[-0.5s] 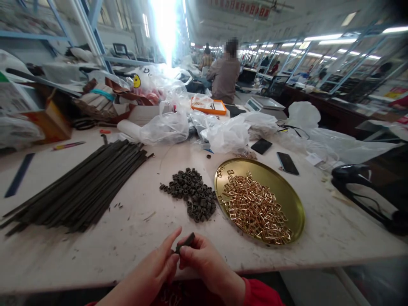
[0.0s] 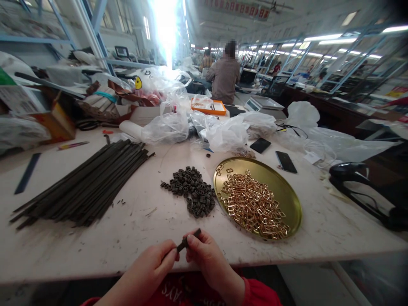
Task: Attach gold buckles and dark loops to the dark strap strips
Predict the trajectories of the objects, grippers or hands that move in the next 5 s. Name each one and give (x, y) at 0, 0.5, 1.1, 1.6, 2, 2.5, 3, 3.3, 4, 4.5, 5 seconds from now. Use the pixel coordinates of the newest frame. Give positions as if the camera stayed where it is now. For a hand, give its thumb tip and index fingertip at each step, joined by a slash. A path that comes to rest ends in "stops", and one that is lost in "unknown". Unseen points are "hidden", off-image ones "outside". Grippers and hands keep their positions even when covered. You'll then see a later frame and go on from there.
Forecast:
dark strap strip: (183, 244) (190, 247) (185, 242) (179, 241) (172, 226) (165, 226) (166, 226) (166, 228) (165, 233) (167, 237) (168, 233)
gold buckle: hidden hidden hidden hidden (176, 238) (174, 233) (174, 233) (174, 236) (172, 243) stops
left hand: (179, 250)/(177, 265) (185, 254)/(187, 269) (180, 250)/(188, 243) (173, 248)/(176, 260) (174, 232)/(174, 244) (173, 232)/(174, 232) (175, 232)/(174, 231) (173, 235)/(173, 231) (172, 241)/(171, 246) (172, 247)/(167, 258) (173, 239)/(169, 251)
right hand: (188, 239)/(187, 240) (190, 249)/(188, 246) (199, 235)/(197, 230) (231, 209)/(231, 212) (181, 240)/(179, 245) (174, 229)/(177, 225) (174, 231)/(175, 229) (176, 231)/(178, 227) (170, 244)/(175, 241) (169, 253)/(168, 247) (171, 245)/(172, 244)

